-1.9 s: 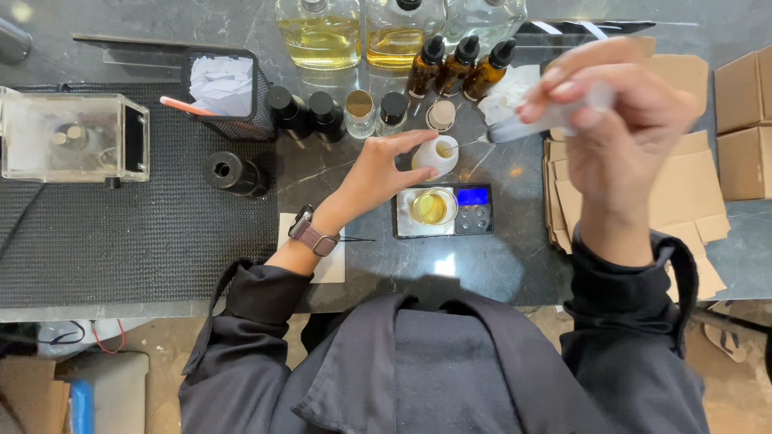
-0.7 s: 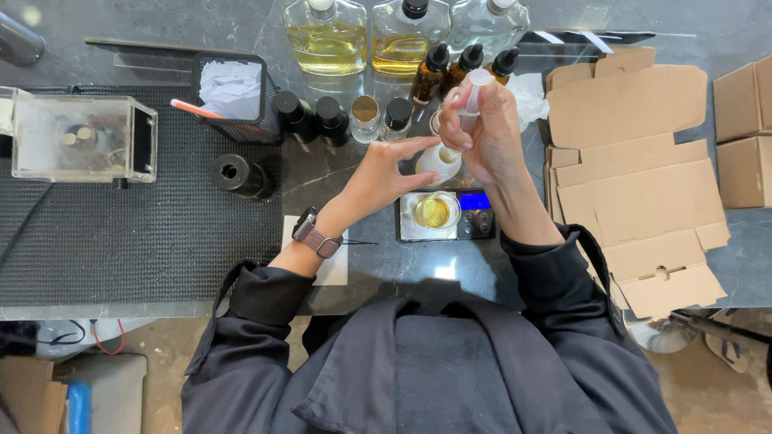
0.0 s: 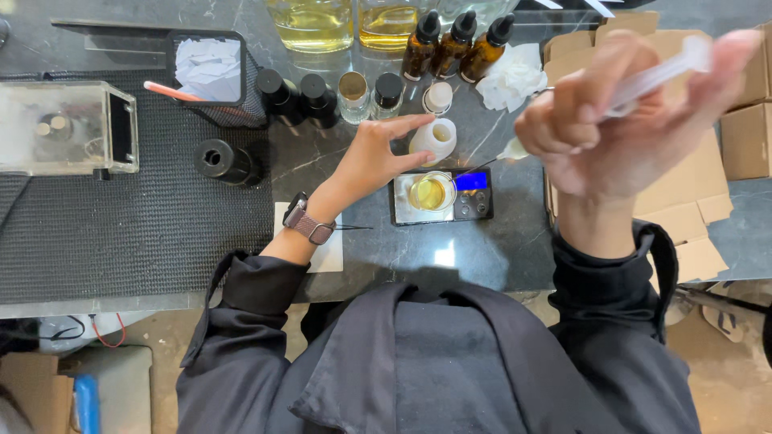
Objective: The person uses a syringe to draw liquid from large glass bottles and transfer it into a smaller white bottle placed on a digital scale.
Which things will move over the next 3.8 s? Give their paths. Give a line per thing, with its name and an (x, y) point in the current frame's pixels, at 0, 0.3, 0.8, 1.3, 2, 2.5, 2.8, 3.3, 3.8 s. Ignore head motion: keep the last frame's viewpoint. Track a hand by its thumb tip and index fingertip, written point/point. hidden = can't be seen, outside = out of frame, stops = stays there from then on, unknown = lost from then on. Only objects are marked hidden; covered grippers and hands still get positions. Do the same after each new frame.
clear plastic syringe with needle: (609, 104) (541, 113) (540, 107) (544, 109) (541, 108) (540, 110) (540, 114) (544, 109) (544, 107)
left hand: (433, 158)/(434, 116) (433, 158)/(434, 116) (418, 155)/(421, 112) (433, 144)/(463, 101) (436, 156)/(468, 107) (437, 156)/(464, 123) (435, 157)/(462, 125) (440, 156)/(461, 119) (439, 156)/(459, 118)
right hand: (736, 70)/(608, 133) (607, 65)/(530, 137) (594, 61)/(529, 127) (596, 65)/(531, 129) (587, 67)/(529, 129) (587, 69)/(530, 130) (577, 80)/(529, 135) (586, 70)/(534, 128) (584, 70)/(533, 128)

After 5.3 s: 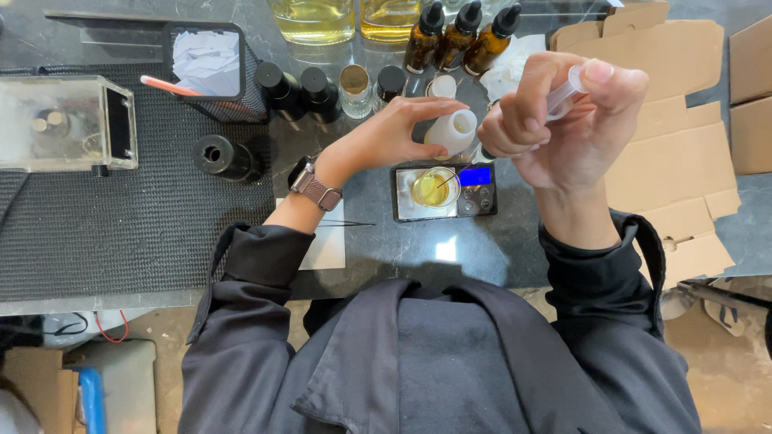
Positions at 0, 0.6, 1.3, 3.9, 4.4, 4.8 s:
clear plastic syringe with needle: (550, 107) (554, 107) (558, 104) hidden hidden (674, 114)
small white plastic bottle: (451, 134) (448, 131) (448, 131) (315, 12) (317, 39) (329, 66)
left hand: (445, 154)/(468, 111) (442, 152)/(461, 106) (442, 151)/(459, 104) (316, 57)/outside (294, 62)/outside (297, 72)/(324, 33)

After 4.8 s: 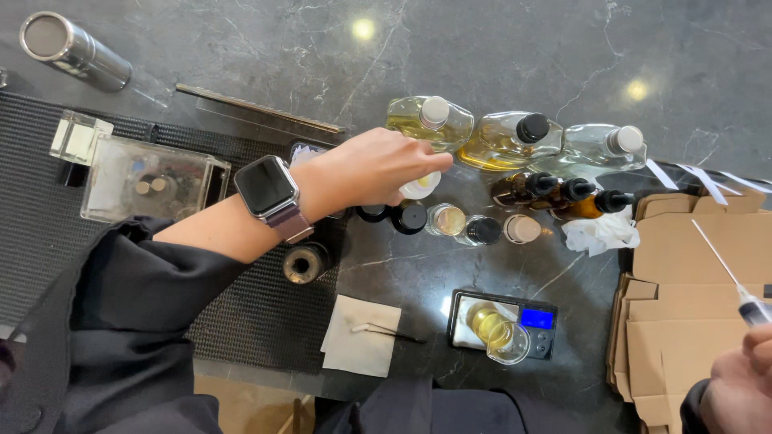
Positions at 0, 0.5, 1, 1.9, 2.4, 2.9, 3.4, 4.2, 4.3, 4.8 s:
clear plastic syringe with needle: (756, 316) (667, 309) (596, 299) (589, 295) stops
small white plastic bottle: (420, 184) (409, 194) (411, 190) (404, 178) stops
small white stir bar: (358, 328) (358, 328) (358, 328) (358, 328) hidden hidden hidden hidden (362, 359) (512, 343)
left hand: (391, 189)/(428, 166) (383, 179)/(421, 178) (380, 179)/(415, 179) (450, 259)/(473, 213) (356, 353)/(346, 323) (339, 354)/(329, 350) (454, 412)/(453, 365) (456, 402)/(439, 354) (458, 421)/(439, 359) (501, 356)/(493, 306)
right hand: (768, 351)/outside (614, 365)/(619, 350) (591, 343)/(581, 338) (622, 326)/(617, 307) (425, 372)/(419, 367) (349, 334)/(351, 334) (363, 320)/(360, 317) (339, 342)/(345, 335) (358, 359)/(360, 353) (510, 344)/(517, 339)

